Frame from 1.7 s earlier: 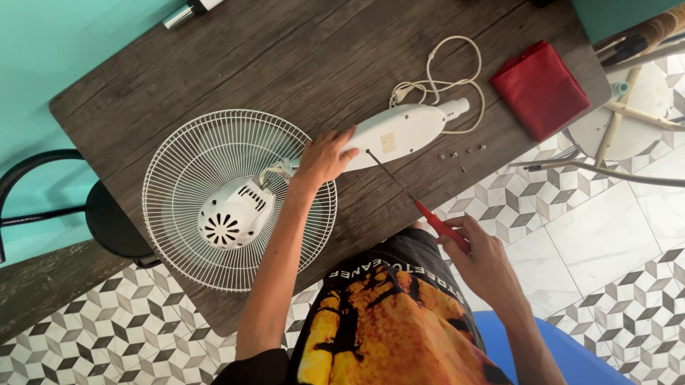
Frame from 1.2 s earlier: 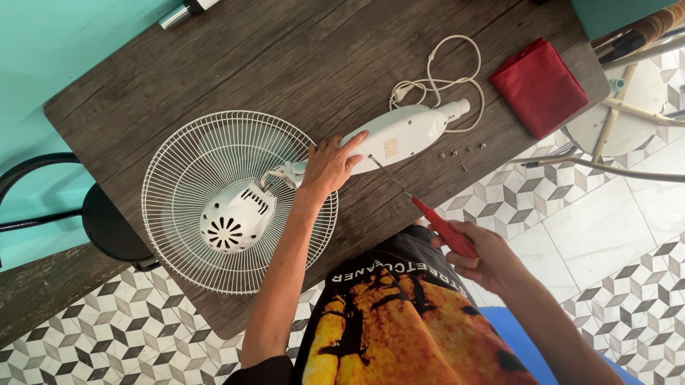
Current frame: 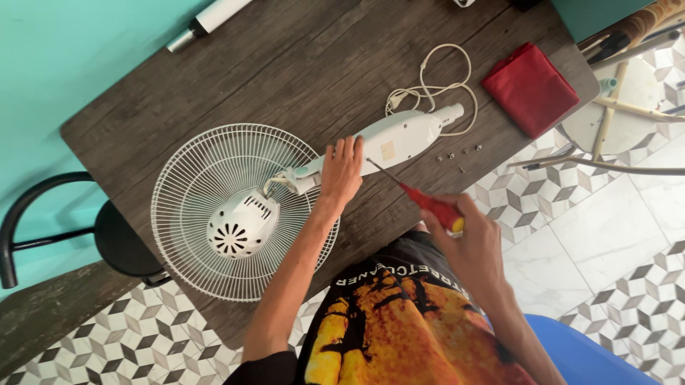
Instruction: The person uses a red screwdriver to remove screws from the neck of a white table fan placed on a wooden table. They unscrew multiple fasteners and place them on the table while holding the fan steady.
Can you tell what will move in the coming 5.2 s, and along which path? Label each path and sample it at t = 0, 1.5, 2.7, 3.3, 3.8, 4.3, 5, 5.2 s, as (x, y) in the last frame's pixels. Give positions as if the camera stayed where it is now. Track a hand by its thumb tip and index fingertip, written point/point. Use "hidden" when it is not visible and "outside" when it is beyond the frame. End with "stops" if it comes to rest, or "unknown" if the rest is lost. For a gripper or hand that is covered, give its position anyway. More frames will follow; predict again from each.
red screwdriver with yellow cap: (420, 198) (406, 140) (405, 115) (408, 110) (408, 114) (400, 151) (366, 157) (365, 156)
white electric fan: (287, 185) (287, 189) (286, 194) (288, 196) (284, 198) (284, 203) (280, 199) (279, 198)
left hand: (352, 165)/(358, 134) (353, 163)/(351, 134) (371, 170)/(353, 139) (372, 168)/(352, 138) (345, 192)/(311, 167) (343, 188)/(318, 171) stops
right hand: (426, 215)/(439, 201) (400, 150)/(422, 123) (416, 123)/(433, 72) (428, 111)/(431, 74) (425, 109)/(424, 75) (424, 143)/(427, 113) (385, 153)/(387, 130) (382, 150)/(385, 125)

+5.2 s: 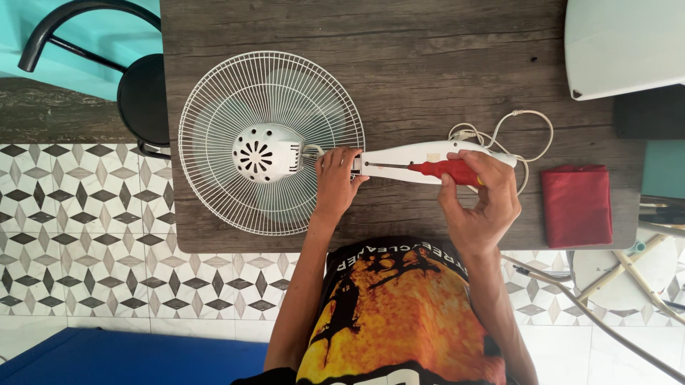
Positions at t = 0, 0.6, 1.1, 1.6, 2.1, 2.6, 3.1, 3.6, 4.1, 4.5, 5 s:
red screwdriver with yellow cap: (430, 169) (430, 171) (411, 160) (417, 156) (414, 152) (412, 151) stops
white electric fan: (311, 156) (313, 158) (315, 170) stops
left hand: (370, 179)/(359, 151) (369, 180)/(359, 151) (405, 174)/(415, 134) (409, 170)/(418, 137) (413, 168)/(416, 131) (411, 167)/(415, 126) (407, 166)/(407, 127) (402, 160)/(401, 127) (406, 162)/(404, 111) (414, 169)/(400, 104) (411, 169)/(397, 105)
right hand: (446, 174)/(470, 155) (438, 184)/(460, 159) (429, 175)/(429, 134) (432, 167)/(443, 119) (428, 164)/(441, 113) (420, 164)/(442, 104) (418, 163)/(434, 105) (416, 164)/(431, 100) (410, 161)/(445, 82) (400, 155)/(433, 91) (391, 152)/(412, 110)

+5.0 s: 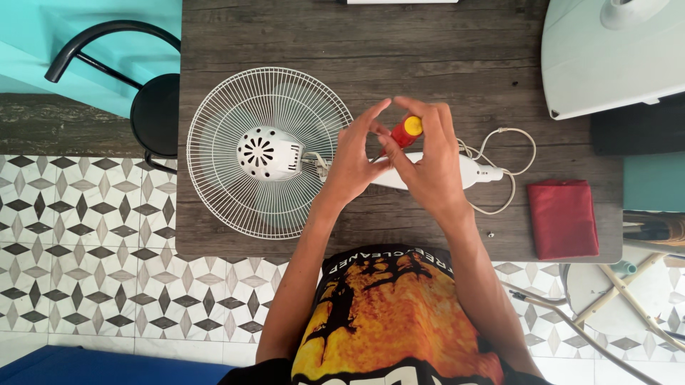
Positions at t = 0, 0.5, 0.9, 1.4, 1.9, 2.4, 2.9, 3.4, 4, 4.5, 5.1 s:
red screwdriver with yellow cap: (398, 138) (402, 137) (418, 141) (490, 160) (484, 204) (512, 196) (556, 227) (537, 226) (509, 190) (525, 227) (554, 179)
left hand: (402, 162)/(390, 101) (355, 171)/(358, 156) (360, 168)/(358, 165) (375, 195)/(373, 156) (380, 192)/(376, 160) (404, 202)/(395, 157) (426, 208)/(427, 154) (431, 201)/(439, 159) (438, 202)/(449, 152) stops
right hand: (383, 139)/(401, 98) (396, 136)/(423, 85) (414, 138)/(444, 91) (512, 151)/(554, 113) (467, 201)/(477, 180) (502, 203)/(512, 179) (578, 242)/(625, 239) (547, 225)/(576, 216) (491, 181)/(504, 160) (479, 182)/(484, 167) (551, 151)/(555, 161)

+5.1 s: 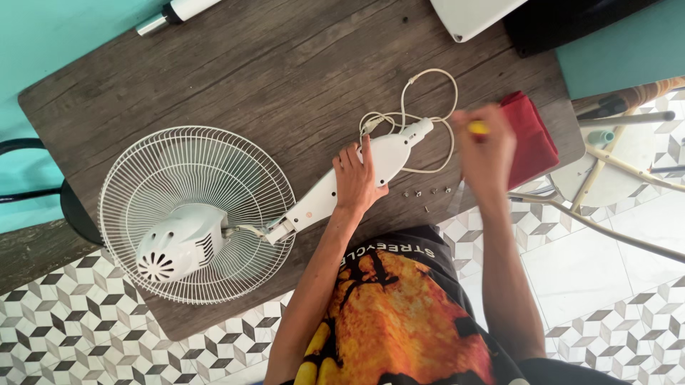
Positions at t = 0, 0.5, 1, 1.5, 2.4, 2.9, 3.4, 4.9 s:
red screwdriver with yellow cap: (472, 144) (457, 181) (441, 185) (434, 192) (434, 198) (432, 203) (430, 217) (428, 161)
right hand: (457, 114)/(467, 121) (518, 151)/(504, 172) (479, 158)/(468, 169) (439, 191)/(458, 181) (432, 199)/(443, 170) (436, 211)/(452, 181) (432, 220)/(444, 186) (451, 168)/(470, 137)

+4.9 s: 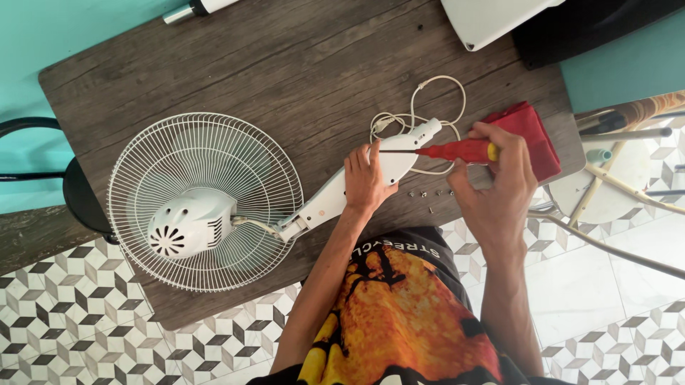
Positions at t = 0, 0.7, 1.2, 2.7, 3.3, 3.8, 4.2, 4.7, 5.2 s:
red screwdriver with yellow cap: (441, 152) (424, 146) (421, 141) (424, 143) (417, 149) (420, 160) (418, 166) (437, 152) (436, 162)
left hand: (395, 179)/(376, 140) (391, 194)/(373, 134) (386, 194)/(372, 137) (386, 192)/(375, 142) (386, 191)/(377, 142) (385, 190)/(377, 135) (392, 190)/(359, 135) (378, 187)/(355, 148) (375, 185)/(355, 151)
right hand: (462, 159)/(482, 128) (429, 153)/(459, 115) (420, 147)/(440, 108) (423, 143)/(435, 110) (415, 147)/(436, 132) (422, 155)/(439, 139) (420, 161)/(440, 144) (440, 153)/(449, 128) (454, 169)/(453, 141)

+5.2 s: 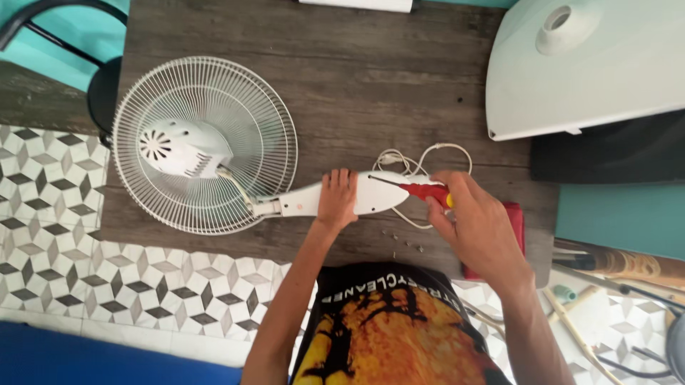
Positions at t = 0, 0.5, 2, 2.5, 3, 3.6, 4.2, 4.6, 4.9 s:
red screwdriver with yellow cap: (416, 190) (415, 192) (405, 193) (403, 184) (399, 192) (404, 187) (408, 187) (408, 185) (404, 192)
left hand: (354, 212)/(354, 172) (351, 213)/(355, 172) (352, 208)/(355, 170) (342, 209)/(337, 171) stops
right hand: (428, 203)/(438, 180) (425, 194)/(445, 184) (413, 198)/(428, 186) (415, 197)/(436, 164) (408, 203)/(417, 186) (422, 188)/(439, 175) (421, 184)/(443, 180) (415, 190)/(440, 173) (410, 206)/(417, 186)

